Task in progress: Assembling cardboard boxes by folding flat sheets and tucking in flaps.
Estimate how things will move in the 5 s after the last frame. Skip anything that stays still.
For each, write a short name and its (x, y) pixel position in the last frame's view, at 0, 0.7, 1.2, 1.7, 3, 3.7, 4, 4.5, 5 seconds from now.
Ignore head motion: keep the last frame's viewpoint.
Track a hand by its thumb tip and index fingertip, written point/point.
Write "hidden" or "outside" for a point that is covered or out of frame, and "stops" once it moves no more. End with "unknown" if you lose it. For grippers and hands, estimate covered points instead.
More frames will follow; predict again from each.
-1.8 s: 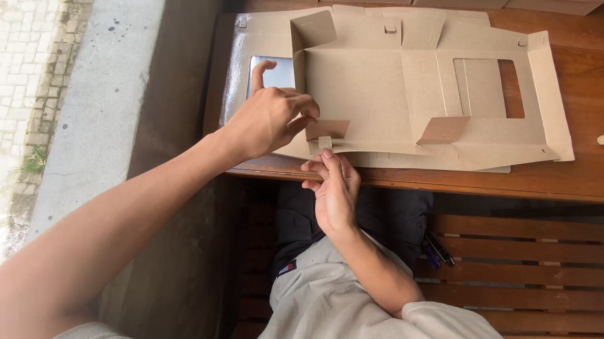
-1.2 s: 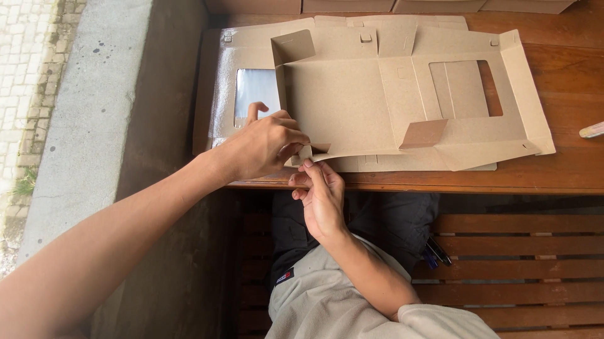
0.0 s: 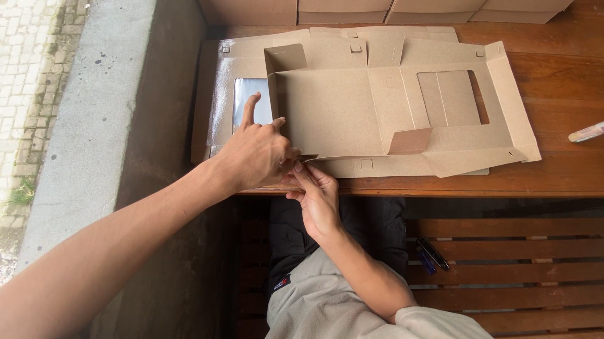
brown cardboard box blank with window: (391, 107) (387, 107) (386, 106) (385, 105) (377, 104) (377, 104) (376, 101) (384, 91) (382, 92)
left hand: (293, 166)/(285, 167) (290, 177)/(294, 166) (279, 159)/(286, 148) (285, 172)/(287, 158) (286, 177)/(275, 178) (294, 173)/(274, 173) (301, 154)/(292, 153) (292, 120)/(292, 122) (296, 135)/(296, 137)
right hand: (294, 164)/(288, 164) (293, 161)/(289, 166) (310, 156)/(309, 156) (312, 158)/(313, 156) (304, 173)/(305, 170) (302, 169)/(300, 163) (305, 155)/(314, 145) (330, 201)/(332, 186) (302, 174)/(304, 154)

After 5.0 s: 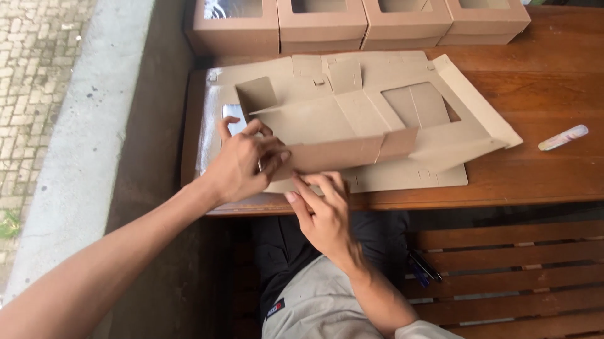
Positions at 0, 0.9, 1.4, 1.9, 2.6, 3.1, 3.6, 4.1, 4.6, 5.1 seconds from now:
brown cardboard box blank with window: (361, 115) (358, 150) (380, 108) (404, 60) (307, 138) (301, 143) (304, 135) (308, 136) (303, 135) (300, 133)
left hand: (283, 158)/(284, 160) (242, 103)/(266, 107) (283, 170)/(254, 83) (273, 143)/(228, 72) (236, 162)/(247, 130) (270, 199)/(270, 163) (366, 227)/(352, 198) (394, 227)/(396, 196) (384, 170)/(387, 171) (390, 171)/(393, 173)
right hand: (291, 195)/(292, 176) (325, 215)/(354, 189) unknown

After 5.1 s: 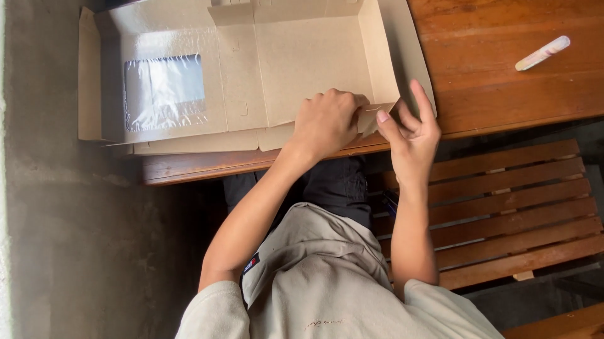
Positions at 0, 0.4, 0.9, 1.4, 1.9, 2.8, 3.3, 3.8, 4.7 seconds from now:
left hand: (350, 112)/(354, 115) (365, 111)/(365, 112) (362, 112)/(362, 123) (347, 129)/(353, 136) (350, 135)/(357, 136) (363, 117)/(365, 114) (364, 115)/(363, 110) (343, 110)/(358, 113) (350, 120)/(365, 114)
right hand: (381, 113)/(405, 89) (392, 124)/(381, 133) (379, 113)/(375, 122) (436, 95)/(433, 81) (409, 125)/(393, 120) (405, 113)/(396, 129) (374, 129)/(362, 132) (370, 117)/(374, 128) (372, 108)/(369, 117)

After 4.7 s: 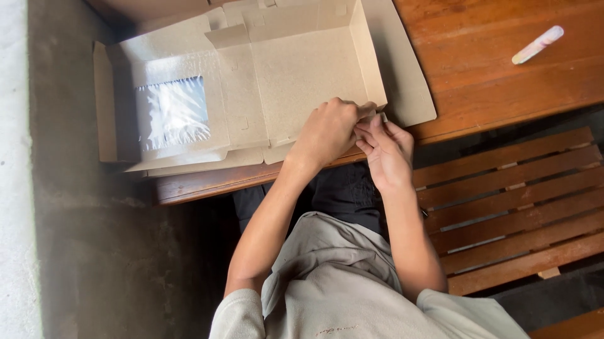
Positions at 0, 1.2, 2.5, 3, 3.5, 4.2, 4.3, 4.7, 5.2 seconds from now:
brown cardboard box blank with window: (241, 94) (238, 90) (243, 99) (247, 92) (286, 60) (332, 123) (329, 115) (313, 95) (300, 96)
left hand: (347, 127)/(362, 120) (347, 125)/(357, 118) (236, 169)/(194, 149) (162, 133)/(167, 140) (139, 10)/outside (278, 136)/(293, 101) (255, 250)/(264, 207) (258, 174)/(261, 163) (232, 169)/(237, 161)
right hand: (368, 114)/(366, 123) (372, 103)/(372, 106) (370, 127)/(378, 128) (391, 134)/(397, 134) (277, 250)/(293, 219) (208, 192)/(211, 175) (197, 157)/(218, 122) (219, 132)/(207, 94) (356, 159)/(355, 149)

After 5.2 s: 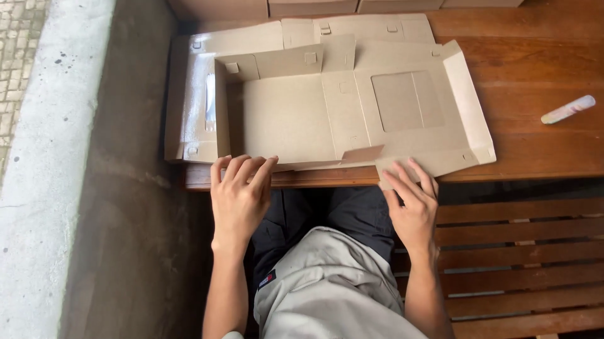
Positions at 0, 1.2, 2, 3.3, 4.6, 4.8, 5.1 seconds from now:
brown cardboard box blank with window: (345, 113) (354, 112) (355, 105) (352, 108) (351, 98) stops
left hand: (268, 168)/(276, 161) (312, 161)/(315, 161) (338, 170)/(324, 145) (315, 163)/(318, 152) (327, 163)/(331, 159) (322, 155)/(327, 156) (325, 157)/(334, 155)
right hand: (383, 182)/(385, 172) (378, 161)/(376, 159) (356, 157)/(366, 141) (344, 193)/(338, 174) (345, 155)/(349, 156) (349, 157)/(348, 149) (355, 168)/(359, 161)

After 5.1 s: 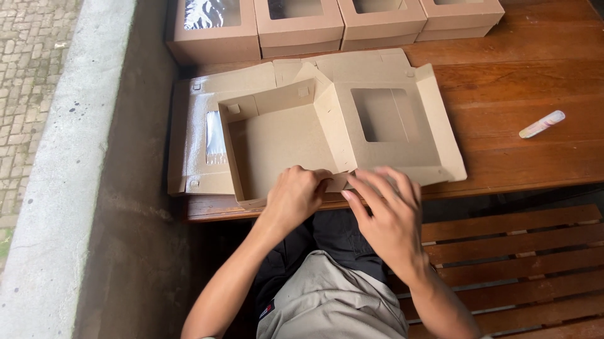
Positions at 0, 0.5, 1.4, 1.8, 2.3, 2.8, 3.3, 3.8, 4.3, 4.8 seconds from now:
brown cardboard box blank with window: (336, 128) (351, 140) (359, 129) (359, 123) (346, 129) (348, 130) (349, 127) (341, 123) (341, 127) (345, 129)
left hand: (317, 183)/(326, 180) (331, 209)/(348, 197) (323, 166)/(332, 165) (325, 154)/(335, 151) (310, 162)/(329, 164) (314, 171)/(320, 174) (329, 173)/(337, 175) (325, 172)/(333, 160) (328, 177)/(325, 181) (329, 180)/(327, 184)
right hand: (346, 192)/(349, 186) (361, 187)/(346, 204) (394, 166)/(366, 185) (404, 176)/(373, 197) (382, 173)/(387, 159) (376, 170)/(386, 170) (357, 160)/(356, 160) (334, 171)/(336, 169) (333, 199)/(323, 214) (335, 165)/(327, 182)

